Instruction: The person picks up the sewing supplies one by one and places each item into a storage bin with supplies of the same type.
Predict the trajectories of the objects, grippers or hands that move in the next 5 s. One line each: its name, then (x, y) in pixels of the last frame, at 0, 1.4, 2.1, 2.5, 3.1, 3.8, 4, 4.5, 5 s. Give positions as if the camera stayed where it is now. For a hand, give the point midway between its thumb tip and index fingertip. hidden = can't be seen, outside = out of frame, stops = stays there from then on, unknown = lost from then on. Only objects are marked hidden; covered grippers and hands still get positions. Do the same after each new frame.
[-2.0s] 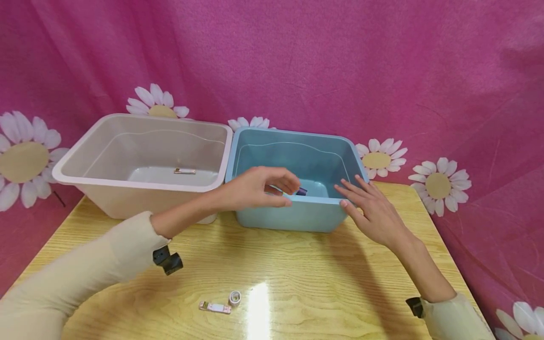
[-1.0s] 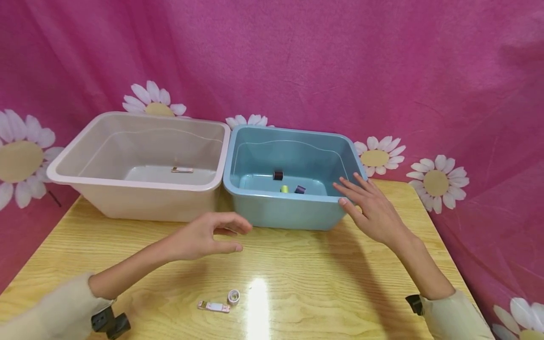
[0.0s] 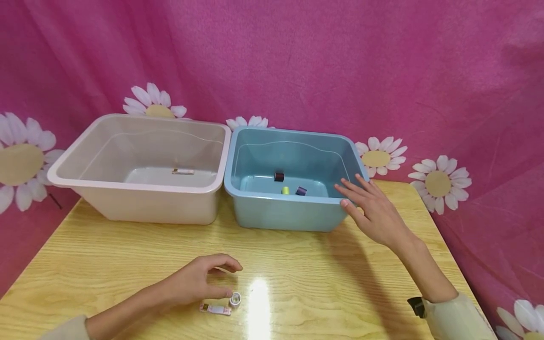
white thread spool: (235, 299) (237, 301) (237, 301) (237, 293) (239, 258) (250, 238) (254, 234) (261, 204) (272, 193)
left hand: (244, 277) (246, 297) (245, 297) (245, 288) (247, 255) (256, 237) (260, 231) (266, 206) (277, 194)

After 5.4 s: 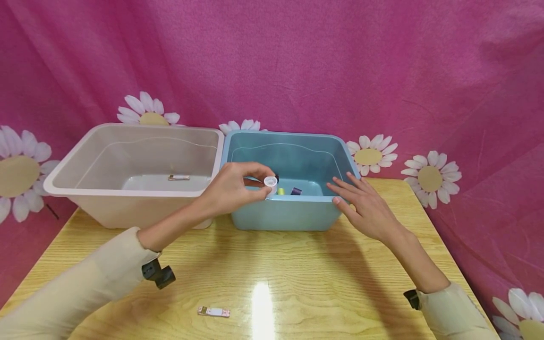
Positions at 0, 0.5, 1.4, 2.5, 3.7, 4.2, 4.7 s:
white thread spool: (270, 183) (276, 173) (288, 168) (294, 163) (293, 165) (293, 167) (291, 170)
left hand: (276, 185) (281, 176) (293, 171) (297, 166) (297, 168) (297, 169) (295, 172)

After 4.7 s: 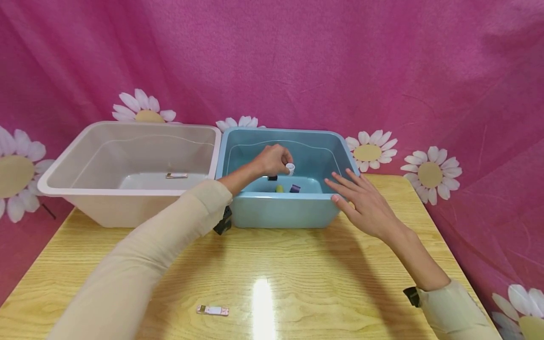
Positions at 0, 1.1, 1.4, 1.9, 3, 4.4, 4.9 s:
white thread spool: (290, 168) (289, 172) (288, 171) (288, 171) (285, 170) (287, 186) (287, 186)

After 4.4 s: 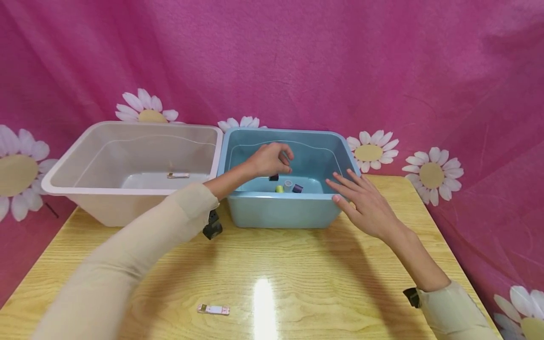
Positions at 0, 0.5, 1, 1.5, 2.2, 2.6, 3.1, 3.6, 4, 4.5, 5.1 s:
left hand: (295, 167) (291, 166) (284, 173) (276, 183) (252, 212) (240, 225) (229, 244) (223, 267) (225, 284) (223, 300) (222, 305)

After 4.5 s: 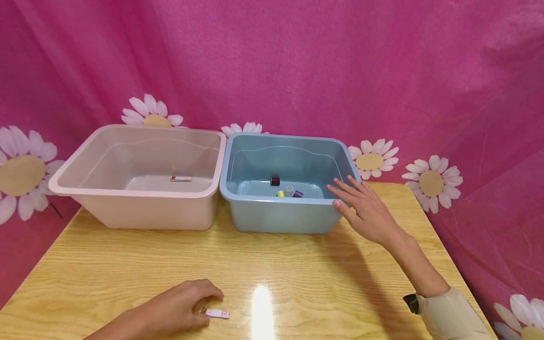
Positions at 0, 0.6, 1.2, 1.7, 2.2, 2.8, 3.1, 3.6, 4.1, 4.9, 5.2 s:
white and pink nail clipper: (214, 313) (215, 313) (215, 313) (215, 313) (214, 314) (213, 306) (211, 296) (205, 277) (193, 250) (167, 206) (162, 193)
left hand: (224, 303) (223, 308) (223, 307) (222, 307) (222, 308) (219, 300) (217, 291) (211, 273) (197, 248) (174, 208) (169, 196)

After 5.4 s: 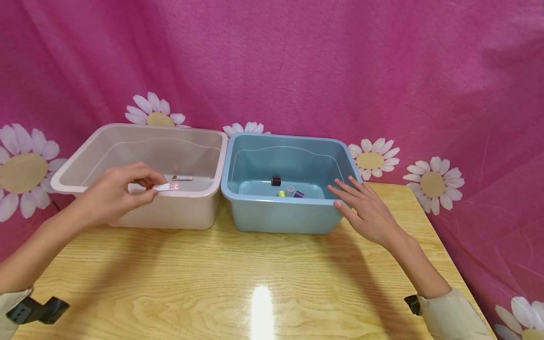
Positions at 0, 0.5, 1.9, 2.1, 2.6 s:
white and pink nail clipper: (162, 187) (162, 177) (167, 170) stops
left hand: (170, 190) (169, 180) (175, 172) stops

